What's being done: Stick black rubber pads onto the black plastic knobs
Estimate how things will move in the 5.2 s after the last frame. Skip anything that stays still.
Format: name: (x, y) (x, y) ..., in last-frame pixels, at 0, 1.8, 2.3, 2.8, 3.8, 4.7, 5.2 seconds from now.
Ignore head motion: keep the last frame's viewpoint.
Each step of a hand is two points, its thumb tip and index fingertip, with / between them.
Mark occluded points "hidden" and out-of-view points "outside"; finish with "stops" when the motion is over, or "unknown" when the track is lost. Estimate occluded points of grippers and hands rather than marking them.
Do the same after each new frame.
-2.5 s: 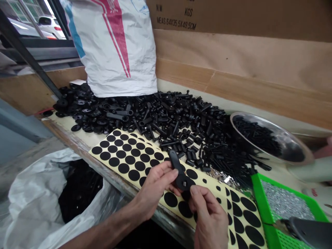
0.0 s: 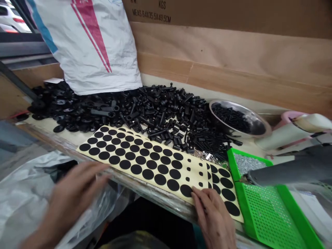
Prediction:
black plastic knob: hidden hidden hidden (169, 121) (166, 152) stops
round black rubber pad: (186, 190) (186, 173) hidden hidden (175, 161) stops
left hand: (127, 182)/(132, 172) (182, 173)/(181, 175) (167, 120)/(166, 118) (170, 112)/(167, 117) (167, 148)/(168, 151) stops
right hand: (196, 196)/(195, 188) (195, 178)/(194, 176) unknown

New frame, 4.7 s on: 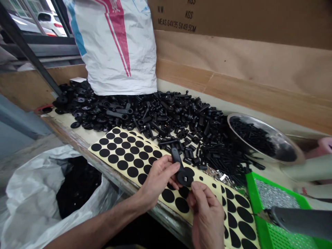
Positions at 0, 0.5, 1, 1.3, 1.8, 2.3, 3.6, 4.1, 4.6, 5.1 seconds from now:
black plastic knob: (179, 166) (179, 165) (178, 166) (175, 167) (173, 173) hidden hidden hidden hidden hidden
round black rubber pad: (186, 177) (185, 177) (186, 180) (184, 180) (178, 188) hidden hidden hidden hidden hidden
round black rubber pad: (184, 192) (184, 192) (184, 192) (184, 192) (184, 192) (184, 192) (189, 191) (192, 187) (208, 170) (226, 153)
left hand: (182, 161)/(182, 166) (182, 161)/(181, 166) (185, 174)/(181, 165) (181, 175)/(178, 165) (179, 183)/(178, 172) (116, 181)/(123, 171) (182, 185)/(183, 192) (188, 180)/(187, 188) (172, 134)/(174, 133) (170, 130)/(172, 131)
right hand: (192, 183)/(192, 191) (192, 181)/(191, 191) (191, 183)/(189, 189) (190, 182)/(192, 179) (183, 185)/(177, 185) (199, 195)/(196, 192) (198, 198)/(195, 195) (201, 191)/(199, 197) unknown

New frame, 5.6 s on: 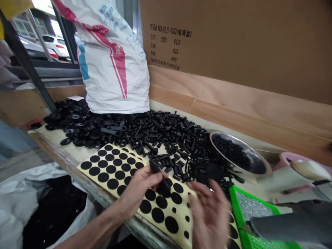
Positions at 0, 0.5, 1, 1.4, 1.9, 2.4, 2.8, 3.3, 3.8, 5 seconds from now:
black plastic knob: (160, 178) (159, 184) (162, 185) (166, 188) (167, 187) stops
round black rubber pad: (214, 173) (200, 186) (183, 202) (172, 202) (172, 200) (173, 200) (173, 199) stops
left hand: (163, 173)/(165, 174) (161, 174)/(164, 176) (165, 180)/(170, 183) (168, 184)/(170, 191) (170, 184)/(173, 190) (171, 183)/(173, 190) (170, 183)/(174, 187) (170, 182)/(174, 186) (170, 181)/(174, 185) (169, 182)/(171, 188)

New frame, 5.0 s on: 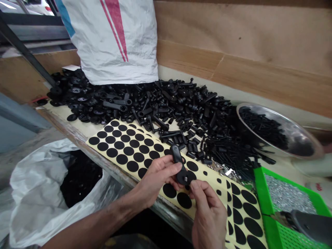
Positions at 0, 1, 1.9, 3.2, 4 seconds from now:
round black rubber pad: hidden hidden (189, 176) (201, 187) (235, 194)
left hand: (183, 162)/(185, 169) (184, 176)/(183, 165) (91, 170)/(93, 159) (186, 169)/(198, 170) (188, 179)/(188, 182)
right hand: (193, 181)/(191, 188) (192, 179)/(199, 181) (196, 184)/(196, 178) (212, 189)/(210, 192) (255, 199)/(248, 198)

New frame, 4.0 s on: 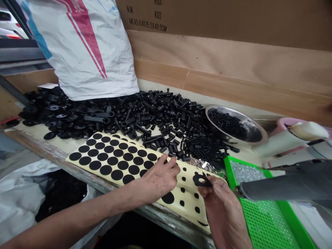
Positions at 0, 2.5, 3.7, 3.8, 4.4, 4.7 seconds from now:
black plastic knob: hidden (158, 158) (162, 164) (162, 164) (160, 164) (159, 161)
round black rubber pad: (201, 181) hidden (167, 174) stops
left hand: (170, 177)/(171, 181) (160, 159)/(164, 159) (163, 164)/(170, 162) (163, 164)/(169, 162) (165, 168)/(167, 163) (166, 170)/(166, 162)
right hand: (214, 181)/(211, 182) (181, 173)/(192, 165) (176, 175)/(177, 185) (175, 175)/(176, 184) (174, 174)/(174, 182) (173, 174)/(174, 182)

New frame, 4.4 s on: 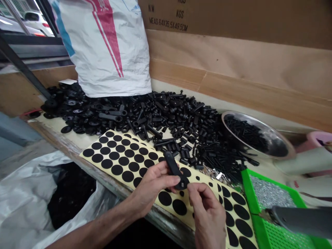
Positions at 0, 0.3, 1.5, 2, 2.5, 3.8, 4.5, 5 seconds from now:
black plastic knob: (175, 170) (173, 167) (151, 174) hidden hidden hidden hidden hidden
round black rubber pad: (182, 183) (182, 181) (153, 190) hidden hidden hidden hidden hidden
round black rubber pad: (179, 207) (179, 207) (179, 207) (179, 207) (173, 210) hidden hidden (202, 164)
left hand: (181, 176)/(183, 171) (182, 179)/(181, 169) (147, 178)/(147, 166) (160, 222)/(165, 214) (171, 221)/(176, 209) (187, 176)/(188, 180) (193, 118)/(192, 114) (184, 174)/(187, 170)
right hand: (189, 184)/(188, 192) (189, 184)/(189, 192) (187, 191)/(179, 188) unknown

